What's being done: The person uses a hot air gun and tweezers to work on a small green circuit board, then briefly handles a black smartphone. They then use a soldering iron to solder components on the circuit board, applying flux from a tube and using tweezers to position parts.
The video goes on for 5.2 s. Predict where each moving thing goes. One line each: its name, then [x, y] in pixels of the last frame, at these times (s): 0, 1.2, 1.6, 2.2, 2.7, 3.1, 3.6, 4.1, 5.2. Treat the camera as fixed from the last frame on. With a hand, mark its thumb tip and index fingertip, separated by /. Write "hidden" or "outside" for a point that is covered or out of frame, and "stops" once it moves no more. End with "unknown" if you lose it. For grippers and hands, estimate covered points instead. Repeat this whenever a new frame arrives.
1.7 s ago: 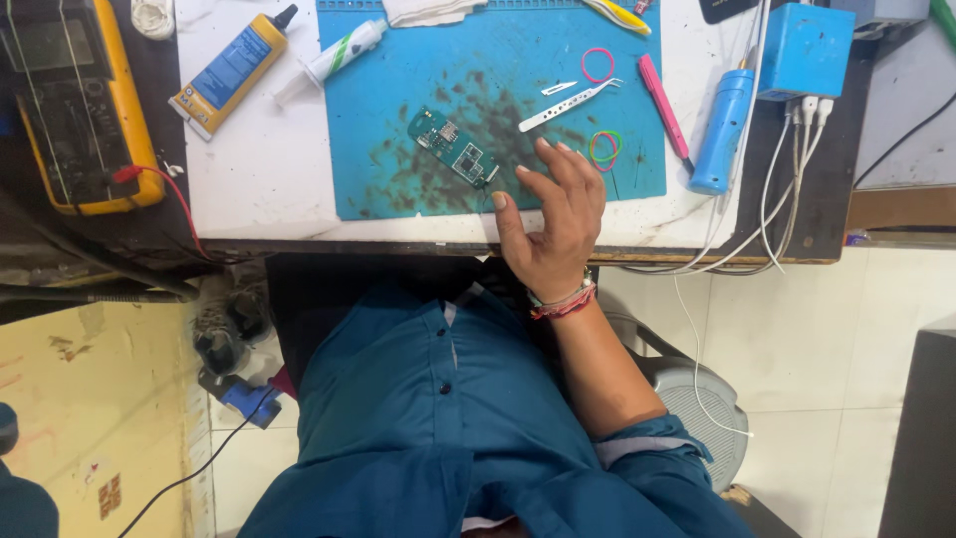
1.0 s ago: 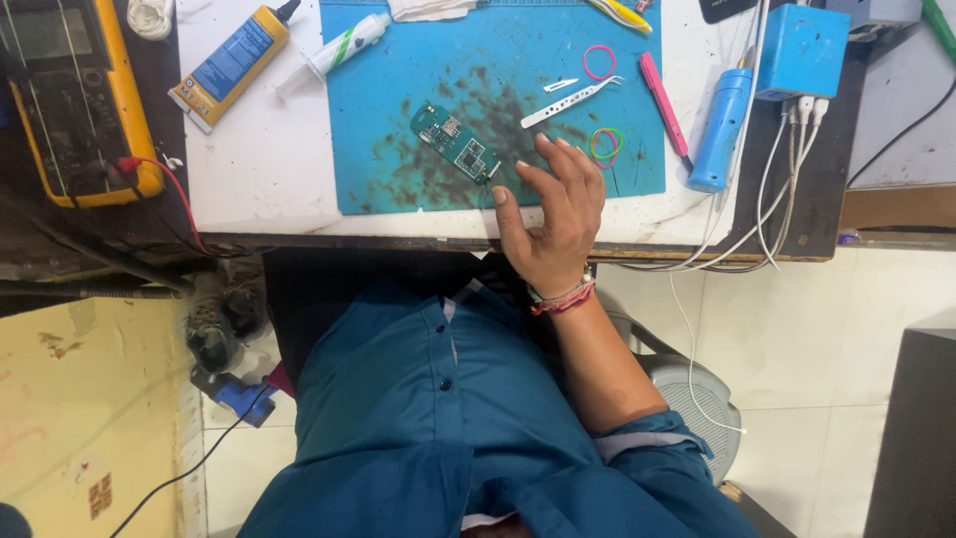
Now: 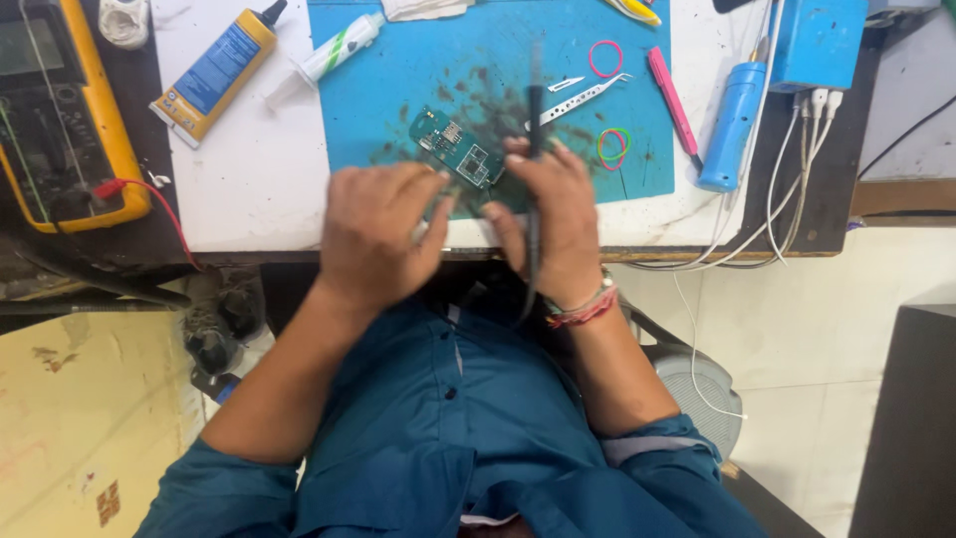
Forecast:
small green circuit board: [457, 148] [447, 149] [436, 150] stops
black corded soldering iron: [535, 149] [540, 198] [521, 217] [499, 244] stops
left hand: [457, 213]/[450, 184] [437, 189]/[427, 133] [448, 208]/[430, 163] [438, 206]/[431, 174] stops
right hand: [497, 204]/[517, 163] [543, 218]/[560, 182] [515, 218]/[525, 198] [481, 237]/[492, 227] stops

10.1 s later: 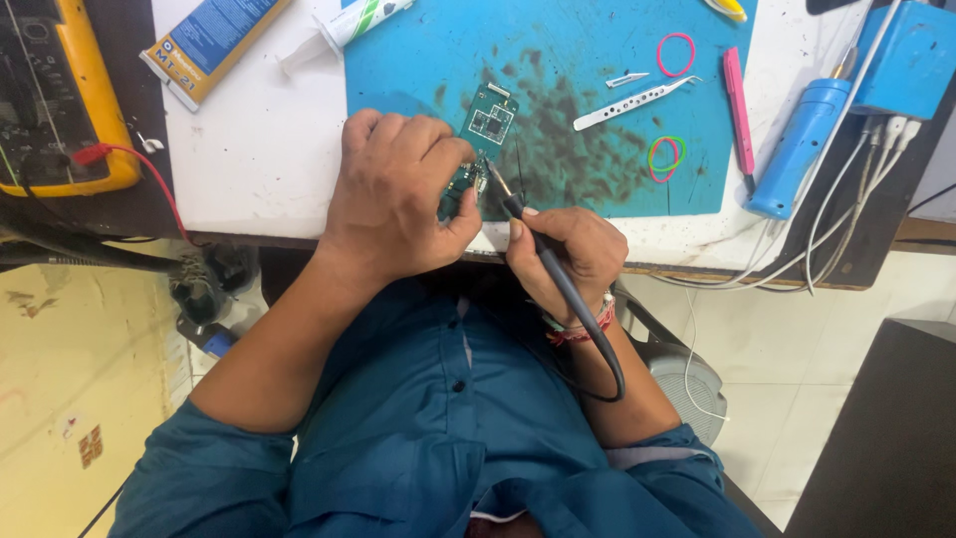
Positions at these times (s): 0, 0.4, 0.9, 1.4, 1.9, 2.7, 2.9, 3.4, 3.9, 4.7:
small green circuit board: [476, 142] [478, 141] [478, 143] [477, 145] [480, 147] [502, 153] [500, 154] [492, 164] stops
black corded soldering iron: [536, 242] [537, 241] [535, 241] [537, 240] [555, 233] [574, 214] [537, 205] [550, 235] [539, 241] [535, 240]
left hand: [470, 193]/[464, 160] [470, 193]/[464, 159] [469, 194]/[464, 162] [469, 195]/[464, 163] [483, 198]/[465, 153] [466, 201]/[469, 139] [461, 196]/[468, 132] [461, 186]/[460, 167] stops
right hand: [516, 224]/[531, 218] [516, 220]/[531, 217] [517, 218]/[529, 215] [516, 216]/[529, 213] [539, 207]/[557, 201] [543, 201]/[558, 173] [507, 190]/[544, 138] [532, 222]/[541, 189] [518, 218]/[534, 217] [512, 218]/[527, 212]

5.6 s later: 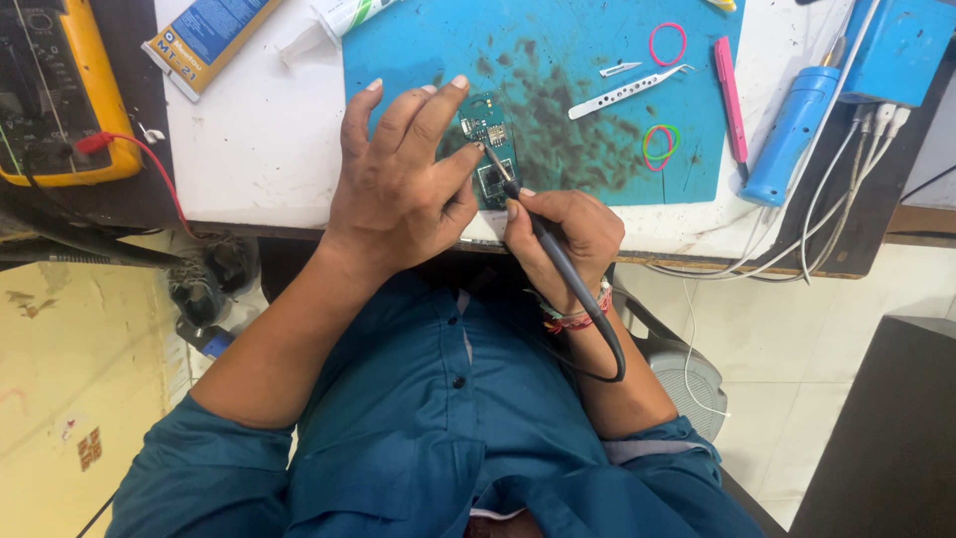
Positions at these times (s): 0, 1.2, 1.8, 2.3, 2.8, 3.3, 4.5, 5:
black corded soldering iron: [535, 224] [535, 225] [535, 225] [539, 225] [570, 222] [532, 244] hidden hidden
left hand: [465, 180]/[464, 159] [465, 181]/[467, 158] [465, 180]/[465, 158] [465, 180]/[466, 155] [464, 180]/[455, 155] [496, 250]/[524, 213] unknown
right hand: [512, 204]/[526, 198] [512, 205]/[526, 199] [512, 205]/[525, 199] [517, 203]/[532, 198] [549, 187]/[569, 182] [523, 236]/[536, 183] [562, 201]/[613, 154] [548, 192]/[588, 158]

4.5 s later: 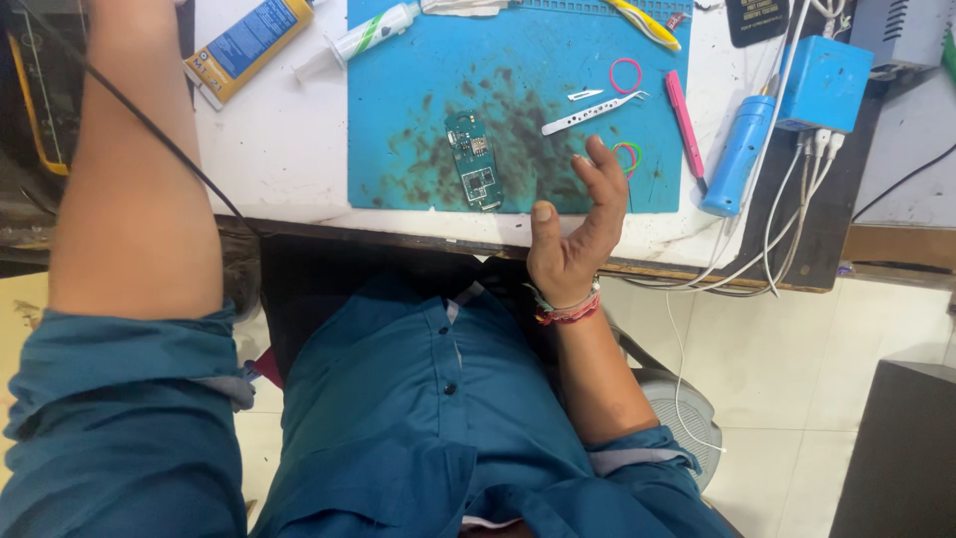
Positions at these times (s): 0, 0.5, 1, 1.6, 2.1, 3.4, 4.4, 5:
silver curved tweezers with holes: [592, 112] [592, 112] [592, 112] [607, 111] [609, 185] [513, 220] stops
right hand: [540, 200]/[582, 160] [529, 194]/[562, 163] [564, 173]/[588, 130] [625, 129]/[629, 114] [596, 177]/[614, 171] [503, 207]/[504, 194] stops

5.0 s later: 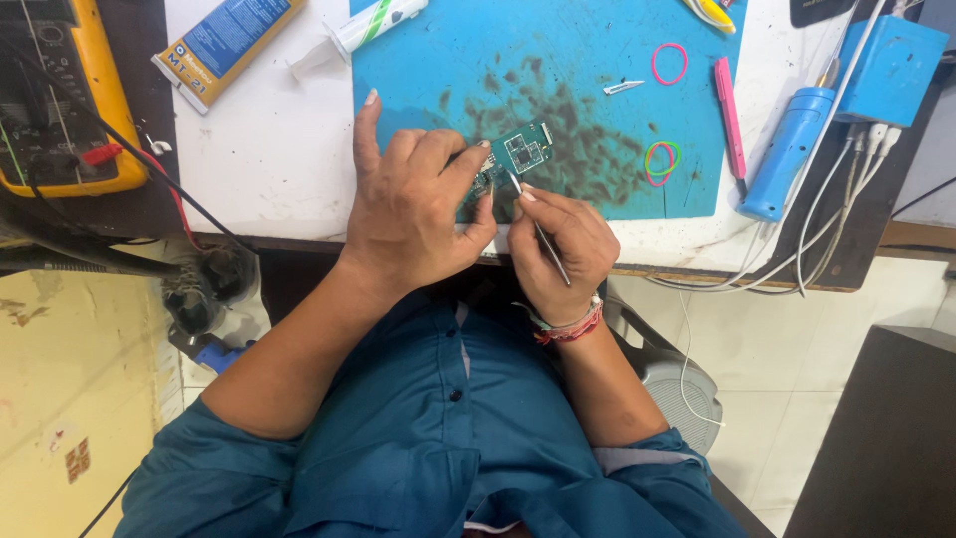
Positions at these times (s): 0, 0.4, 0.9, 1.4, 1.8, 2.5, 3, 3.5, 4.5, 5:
silver curved tweezers with holes: [536, 224] [536, 226] [542, 221] [568, 188] [550, 187] [550, 188] [545, 190] stops
left hand: [490, 199]/[485, 149] [490, 199]/[485, 149] [494, 202]/[487, 143] [496, 187]/[492, 133] [498, 182]/[495, 131] [487, 190]/[484, 144] stops
right hand: [521, 211]/[524, 199] [522, 210]/[525, 198] [527, 206]/[533, 195] [541, 180]/[552, 158] [522, 174]/[532, 166] [520, 172]/[531, 164] [522, 173]/[528, 166] stops

